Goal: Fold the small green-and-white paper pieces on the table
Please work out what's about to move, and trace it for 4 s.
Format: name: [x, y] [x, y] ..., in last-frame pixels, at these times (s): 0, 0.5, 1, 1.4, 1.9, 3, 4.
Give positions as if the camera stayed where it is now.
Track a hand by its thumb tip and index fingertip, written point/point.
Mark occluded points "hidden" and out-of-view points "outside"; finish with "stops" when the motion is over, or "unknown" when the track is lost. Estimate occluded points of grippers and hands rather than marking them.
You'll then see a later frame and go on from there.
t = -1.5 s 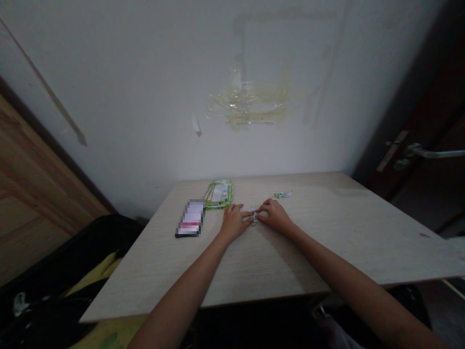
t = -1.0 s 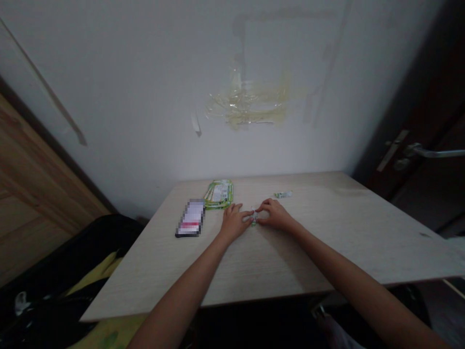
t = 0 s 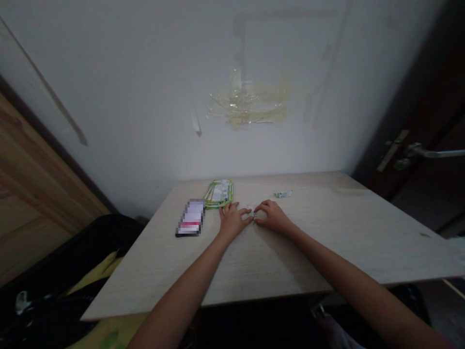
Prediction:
small green-and-white folded paper: [282, 194] [282, 194] [282, 194] [282, 194] [281, 197] [267, 206] [263, 207]
right hand: [256, 221]/[255, 212] [256, 223]/[255, 211] [256, 223]/[255, 212] [262, 214]/[259, 213] [278, 202]/[276, 195] [267, 208]/[262, 199] [263, 214]/[259, 203]

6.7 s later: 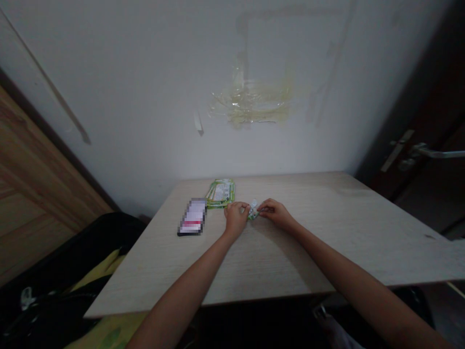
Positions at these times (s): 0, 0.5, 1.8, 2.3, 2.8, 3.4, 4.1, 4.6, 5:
right hand: [259, 214]/[258, 211] [259, 214]/[258, 211] [260, 214]/[258, 207] [260, 213]/[260, 208] [261, 214]/[261, 208] [261, 213]/[261, 203] [263, 210]/[265, 201] [263, 211]/[264, 203] [264, 213]/[265, 205]

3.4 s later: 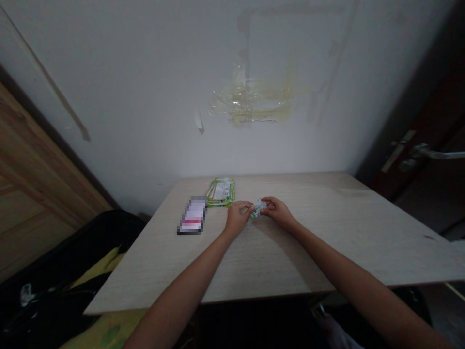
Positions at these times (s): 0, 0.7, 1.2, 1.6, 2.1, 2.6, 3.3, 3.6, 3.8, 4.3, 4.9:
small green-and-white folded paper: [256, 207] [258, 206] [257, 206] [259, 207] [259, 209] [258, 209] [270, 203] [265, 203] [268, 202] [283, 197] [288, 197]
small green-and-white folded paper: [258, 209] [259, 206] [258, 206] [261, 208] [259, 209] [259, 209] [271, 203] [265, 203] [268, 202] [283, 197] [289, 197]
left hand: [254, 207]/[255, 208] [256, 212]/[254, 204] [253, 212]/[252, 205] [252, 213]/[253, 206] [252, 214]/[253, 208] [252, 214]/[253, 208] [254, 216]/[254, 209] [254, 214]/[254, 210] [254, 214]/[254, 211] [252, 216]/[254, 214] [246, 212]/[246, 206]
right hand: [261, 212]/[261, 202] [263, 209]/[265, 200] [263, 210]/[264, 202] [264, 212]/[265, 204] [263, 213]/[264, 207] [263, 212]/[262, 205] [275, 203]/[271, 201] [268, 206]/[261, 202] [270, 204]/[266, 205] [286, 199]/[282, 200] [262, 212]/[258, 208]

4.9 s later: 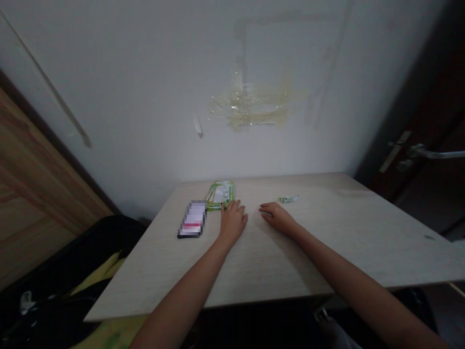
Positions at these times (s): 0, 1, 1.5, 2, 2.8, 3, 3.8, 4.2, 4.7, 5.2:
green-and-white paper sheet: [223, 193] [225, 195] [230, 199] [249, 204] [253, 211] stops
left hand: [246, 215]/[246, 209] [242, 213]/[238, 206] [246, 211]/[246, 202] [258, 220]/[261, 221] [254, 221]/[255, 216] [254, 221]/[254, 213] [257, 223]/[254, 211] [258, 226]/[253, 211] [256, 224]/[253, 211] [254, 221]/[251, 211]

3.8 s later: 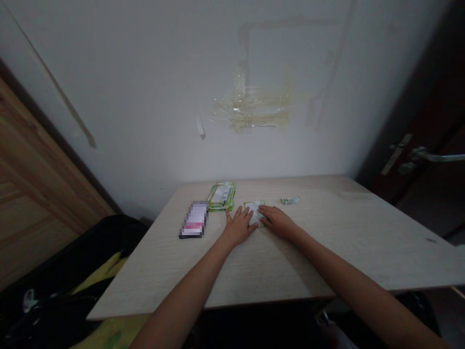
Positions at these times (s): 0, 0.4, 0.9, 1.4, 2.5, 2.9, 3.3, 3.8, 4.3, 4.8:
left hand: [258, 224]/[255, 212] [259, 228]/[254, 212] [257, 226]/[254, 212] [255, 222]/[252, 212] [252, 215]/[249, 212] [251, 214]/[253, 207] [251, 215]/[254, 215] [253, 217]/[255, 216] stops
right hand: [261, 220]/[257, 211] [263, 219]/[260, 208] [264, 220]/[260, 210] [264, 224]/[259, 212] [267, 212]/[265, 199] [265, 213]/[263, 208] stops

